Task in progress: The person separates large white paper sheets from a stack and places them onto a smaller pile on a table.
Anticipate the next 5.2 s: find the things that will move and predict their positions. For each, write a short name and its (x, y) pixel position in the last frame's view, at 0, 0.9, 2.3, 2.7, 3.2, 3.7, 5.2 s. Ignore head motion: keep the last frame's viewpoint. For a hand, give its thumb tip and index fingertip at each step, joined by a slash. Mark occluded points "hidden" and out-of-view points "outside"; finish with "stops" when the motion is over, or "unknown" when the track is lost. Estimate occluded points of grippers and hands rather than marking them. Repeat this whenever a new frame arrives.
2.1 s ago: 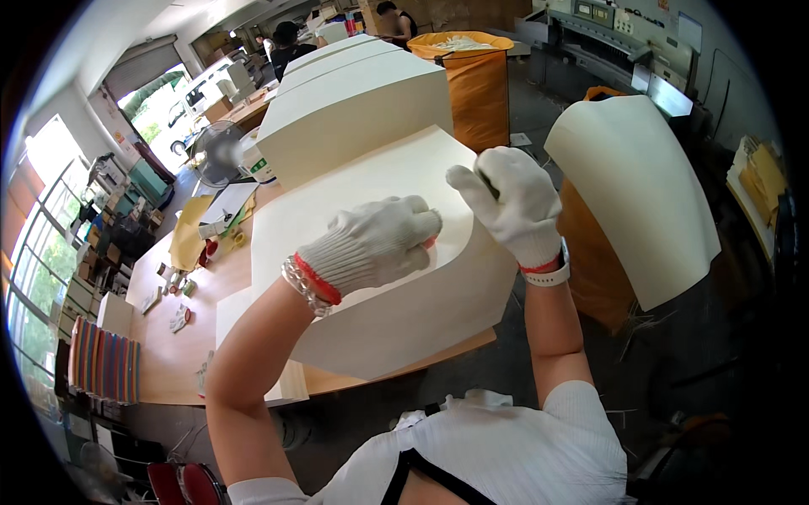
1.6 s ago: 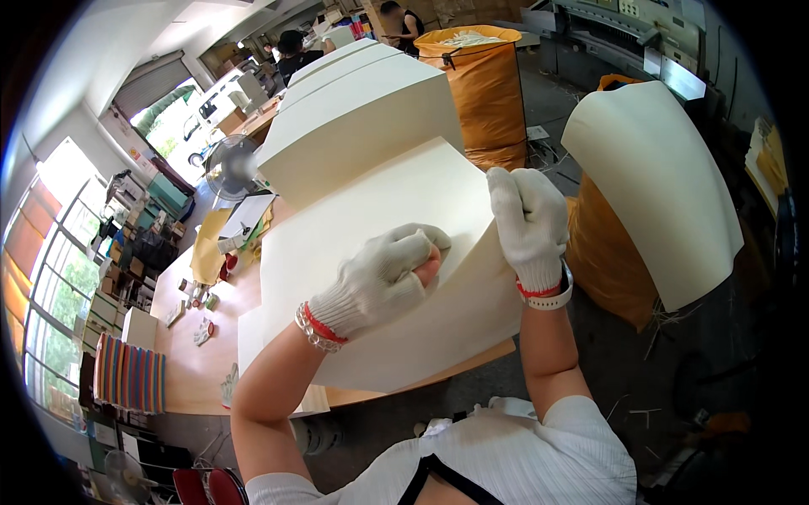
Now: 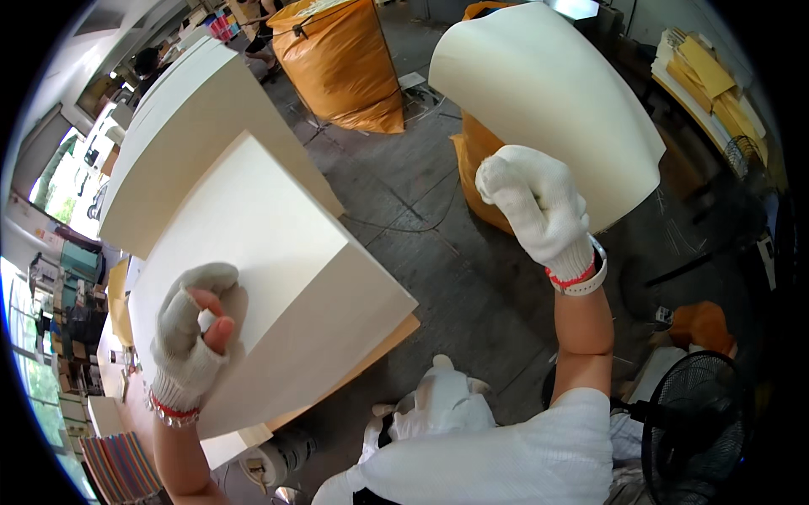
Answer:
batch of large white paper sheets: (234, 252) (183, 283) stops
left hand: (233, 320)/(215, 317) (253, 316)/(244, 317) (259, 325)/(253, 288) (252, 317)/(255, 282) (264, 326)/(262, 285) (255, 318)/(264, 277) (262, 315)/(263, 277)
right hand: (475, 174)/(494, 197) (232, 217)/(273, 217) (281, 175)/(305, 203) (279, 172)/(313, 207) (282, 175)/(301, 198) (282, 178)/(297, 195) (282, 179)/(302, 200)

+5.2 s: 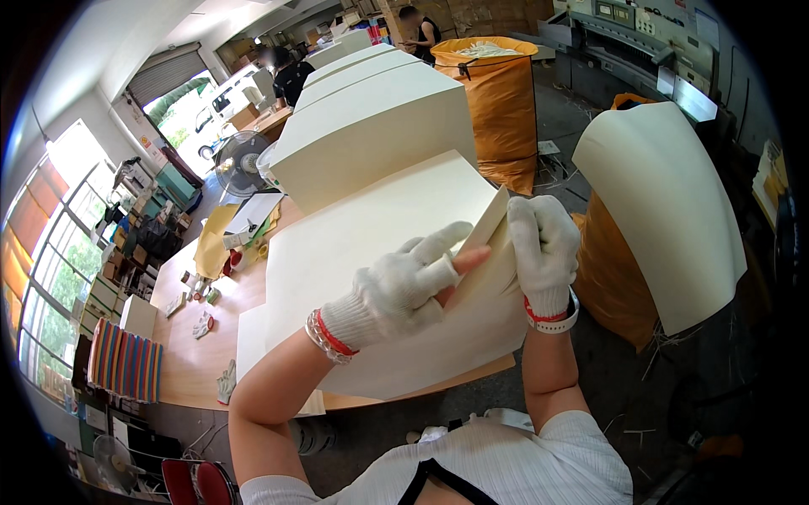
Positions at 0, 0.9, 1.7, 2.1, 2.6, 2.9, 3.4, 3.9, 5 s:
left hand: (445, 297)/(471, 266) (451, 306)/(464, 267) (451, 295)/(442, 277) (452, 305)/(460, 266) (449, 295)/(453, 275) (450, 295)/(457, 275) (446, 292)/(459, 281) (449, 295)/(457, 274) (453, 299)/(464, 271)

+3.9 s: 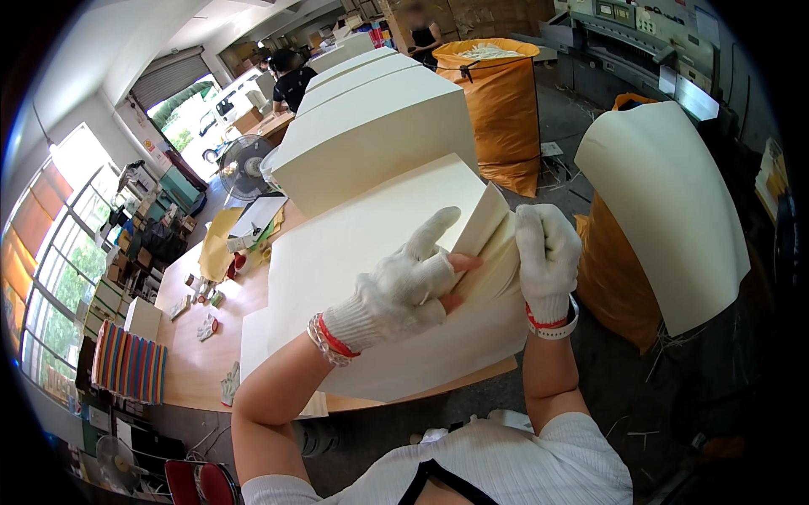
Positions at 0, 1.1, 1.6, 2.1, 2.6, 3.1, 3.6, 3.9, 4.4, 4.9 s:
batch of large white paper sheets: (377, 245) (378, 244) (379, 244) (378, 243) (380, 241) (380, 240) (380, 241) (370, 253) (356, 251) (154, 266)
left hand: (449, 298)/(456, 278) (452, 303)/(463, 274) (454, 303)/(463, 274) (451, 303)/(460, 277) (451, 306)/(460, 281) (442, 293)/(463, 276) (450, 307)/(461, 277) (446, 293)/(481, 262) (460, 254)/(459, 226) (145, 267)/(125, 243)
right hand: (517, 213)/(521, 228) (516, 213)/(521, 229) (515, 215)/(520, 227) (518, 217)/(520, 226) (520, 219)/(522, 229) (515, 222)/(522, 233) (516, 222)/(525, 235) (526, 250)/(524, 239) (489, 275)/(479, 257) (355, 337)/(347, 306)

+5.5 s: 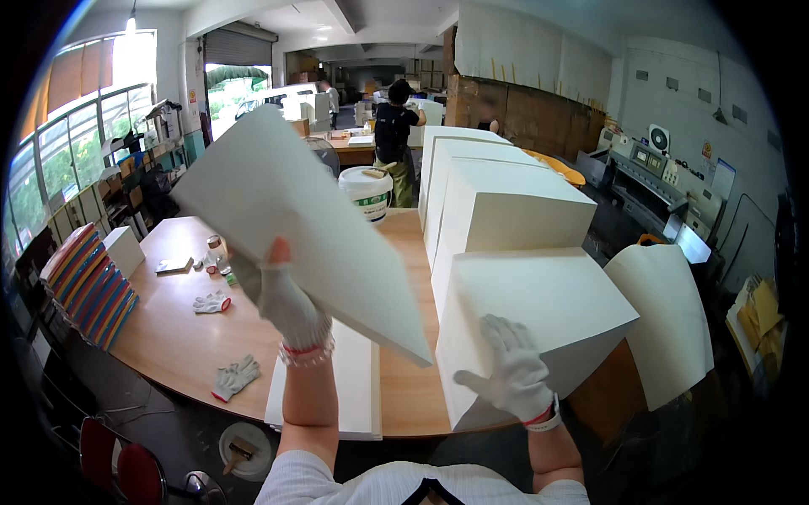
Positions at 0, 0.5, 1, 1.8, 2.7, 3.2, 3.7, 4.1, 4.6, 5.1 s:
batch of large white paper sheets: (303, 227) (319, 320) (333, 370) (328, 363) (328, 369) (331, 367) (328, 368) (333, 370) (330, 371) (396, 364)
left hand: (281, 240)/(257, 219) (365, 335)/(356, 300) (289, 360)/(283, 354) (278, 435)/(276, 418) (274, 430)/(274, 421) (277, 427)/(277, 418) (273, 407)/(258, 399) (289, 416)/(275, 420) (284, 397)/(262, 383) (499, 355)/(511, 317)
right hand: (455, 378)/(475, 324) (361, 400)/(367, 374) (371, 404)/(386, 392) (377, 435)/(377, 412) (373, 442)/(377, 419) (372, 440)/(376, 417) (381, 413)/(401, 398) (370, 420)/(388, 403) (433, 442)/(423, 443) (625, 314)/(628, 303)

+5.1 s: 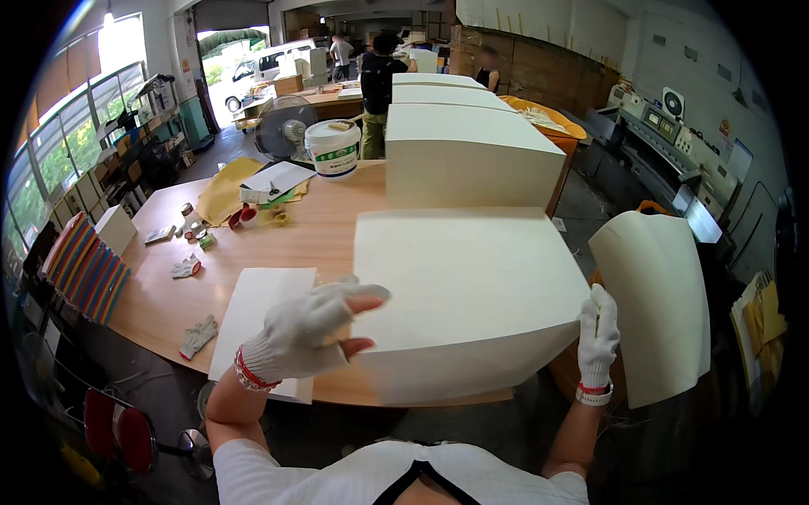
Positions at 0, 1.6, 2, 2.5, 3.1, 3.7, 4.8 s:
left hand: (366, 344)/(377, 300) (379, 227)/(366, 217) (362, 212)/(353, 203) (335, 232)/(335, 217) (344, 363)/(352, 359) (360, 399)/(383, 401) (405, 379)/(401, 377)
right hand: (591, 305)/(598, 291) (582, 319)/(569, 317) (581, 316)/(569, 314) (584, 318)/(569, 299) (523, 370)/(509, 368) (504, 373)/(505, 363) (505, 379)/(506, 366)

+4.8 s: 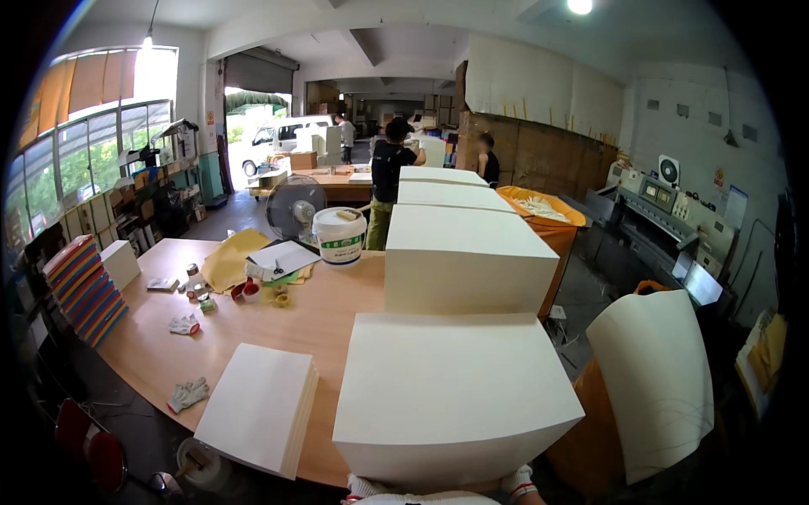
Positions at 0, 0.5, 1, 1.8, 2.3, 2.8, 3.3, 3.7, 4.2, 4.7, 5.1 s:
batch of large white paper sheets: (455, 375) (455, 375) (455, 375) (455, 375) (457, 359) (459, 360) (463, 359) (453, 361) stops
left hand: (391, 467)/(388, 464) (324, 497)/(341, 501) (305, 503)/outside (336, 491)/(345, 485) (492, 405)/(494, 396) (495, 413)/(498, 409) (501, 428)/(499, 405) (503, 427)/(518, 403) (498, 423)/(516, 404) (502, 413)/(529, 396) (506, 420)/(524, 396)
right hand: (496, 469)/(497, 457) (463, 492)/(472, 487) (452, 479)/(455, 476) (577, 397)/(580, 388) (550, 363)/(561, 371) (569, 361)/(566, 362) (579, 361)/(572, 377) stops

